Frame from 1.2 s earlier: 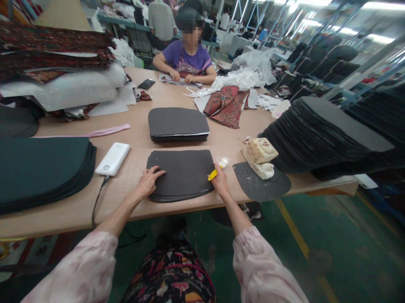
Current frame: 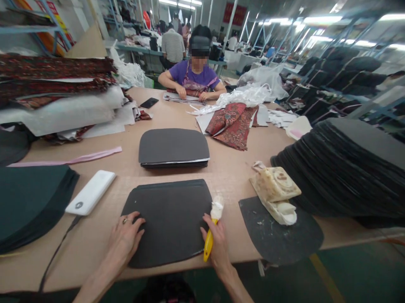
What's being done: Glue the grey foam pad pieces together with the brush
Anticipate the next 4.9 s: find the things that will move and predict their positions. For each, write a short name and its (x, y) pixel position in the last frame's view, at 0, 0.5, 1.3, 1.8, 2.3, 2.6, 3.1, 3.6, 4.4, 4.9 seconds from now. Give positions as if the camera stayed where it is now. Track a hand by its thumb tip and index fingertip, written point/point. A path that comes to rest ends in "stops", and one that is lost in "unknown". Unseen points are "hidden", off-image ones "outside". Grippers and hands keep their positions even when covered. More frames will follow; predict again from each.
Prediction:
yellow-handled glue brush: (213, 227) (214, 224) (217, 223) (217, 223) (188, 211) (189, 213) (162, 206) (212, 200) (190, 207) (172, 212)
dark green fabric pad: (22, 200) (22, 200) (22, 200) (22, 200) (22, 200) (22, 200) (22, 200) (22, 200) (12, 203) (9, 204)
left hand: (143, 224)/(148, 219) (193, 187)/(194, 185) (194, 185)/(195, 186) (194, 187)/(198, 178) (137, 214)/(138, 200) (125, 218)/(124, 207) (123, 217)/(126, 202) (149, 212)/(148, 197) outside outside
right hand: (205, 227)/(203, 217) (207, 225)/(205, 214) (208, 224)/(207, 211) (207, 227)/(207, 216) (178, 218)/(178, 207) (180, 221)/(181, 211) (156, 213)/(152, 205) (202, 203)/(206, 196) unknown

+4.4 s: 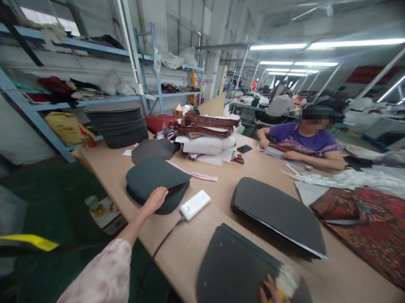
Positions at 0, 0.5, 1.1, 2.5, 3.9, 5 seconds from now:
yellow-handled glue brush: (297, 302) (276, 288) outside outside (260, 167) (328, 193)
dark green fabric pad: (157, 176) (156, 176) (229, 288) (249, 277) stops
left hand: (169, 192)/(169, 196) (165, 182)/(164, 184) outside (243, 229)/(249, 216) (268, 222)/(272, 216) (258, 221)/(273, 216)

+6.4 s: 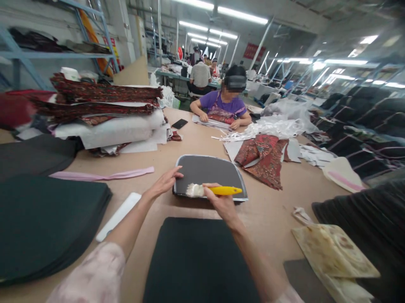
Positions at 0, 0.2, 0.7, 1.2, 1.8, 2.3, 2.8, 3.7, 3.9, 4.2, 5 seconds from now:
yellow-handled glue brush: (214, 191) (196, 188) (293, 204) (233, 194) (257, 192) (297, 203) (284, 205) (293, 299) outside (278, 293) (272, 288)
grey foam pad: (210, 176) (210, 176) (210, 176) (210, 176) (210, 176) (209, 174) (235, 165) (213, 267) (212, 269) (208, 265) (206, 271)
left hand: (174, 179)/(181, 167) (174, 183)/(184, 171) (181, 193)/(189, 174) (174, 194)/(189, 176) (182, 192)/(189, 175) (178, 183)/(186, 177) (204, 162)/(198, 151) (172, 275)/(160, 228) (171, 276)/(159, 230) (171, 269)/(159, 227) (168, 272)/(162, 230)
right hand: (206, 188)/(203, 186) (188, 188)/(186, 188) (281, 198)/(278, 199) (227, 190)/(224, 189) (249, 188)/(248, 192) (288, 197)/(280, 191) (269, 205)/(271, 192) (273, 300)/(277, 267) outside/(273, 272) (262, 296)/(266, 267) (260, 296)/(261, 263)

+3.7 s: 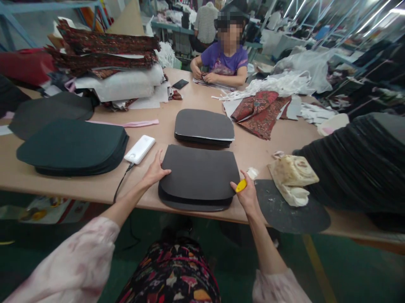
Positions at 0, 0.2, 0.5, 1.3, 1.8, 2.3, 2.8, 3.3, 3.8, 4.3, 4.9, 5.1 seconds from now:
yellow-handled glue brush: (246, 181) (244, 185) (239, 184) (236, 182) (238, 182) (232, 182) (231, 185) (234, 189) (233, 189) (233, 189) (231, 184) (212, 173)
grey foam pad: (199, 173) (199, 175) (197, 175) (195, 177) (196, 178) (195, 180) (196, 180) (192, 181) stops
left hand: (172, 170)/(163, 148) (172, 173)/(163, 151) (172, 173)/(163, 151) (170, 174)/(165, 152) (171, 174)/(164, 152) (169, 177)/(163, 155) (166, 179)/(178, 169) (202, 163)/(206, 159) (209, 160)/(210, 159) (210, 158)/(210, 159) (208, 165)/(213, 159) (182, 168)/(187, 162)
right hand: (233, 181)/(241, 170) (231, 184)/(238, 173) (229, 185)/(236, 174) (228, 186)/(232, 173) (229, 187)/(232, 173) (228, 188)/(226, 177) (225, 189)/(223, 181) (226, 187)/(226, 181) (227, 188)/(225, 182) (227, 188)/(226, 183) (221, 184)/(222, 178) (205, 174)/(204, 169)

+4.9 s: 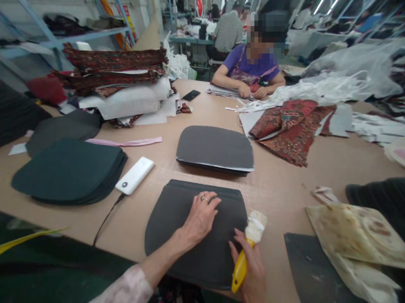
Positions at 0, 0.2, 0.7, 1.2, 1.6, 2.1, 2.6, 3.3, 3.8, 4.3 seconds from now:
yellow-handled glue brush: (247, 250) (219, 226) (182, 197) (184, 198) (185, 198) (185, 199) (213, 204) (228, 220) (224, 213) hidden
dark green fabric pad: (68, 167) (68, 167) (68, 167) (68, 167) (68, 167) (68, 167) (68, 167) (68, 167) (68, 167) (76, 171)
left hand: (214, 211)/(222, 202) (177, 213)/(185, 203) (155, 216)/(157, 199) (155, 203)/(157, 191) (163, 188)/(167, 177) (160, 184)/(167, 175) (168, 200)/(176, 193) (167, 209)/(163, 194) (89, 198)/(83, 186) (55, 195)/(61, 195)
right hand: (232, 244)/(234, 236) (210, 225)/(209, 217) (174, 201)/(174, 194) (176, 204)/(176, 195) (177, 205)/(177, 196) (178, 204)/(177, 196) (206, 207)/(206, 197) (218, 220)/(220, 212) (211, 215)/(217, 204) unknown

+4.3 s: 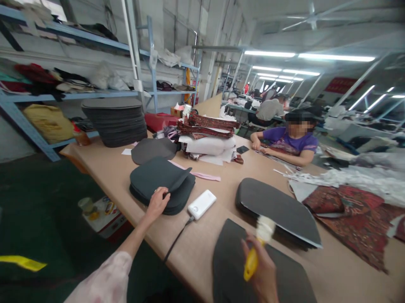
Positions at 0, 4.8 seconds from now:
dark green fabric pad: (160, 178) (255, 268)

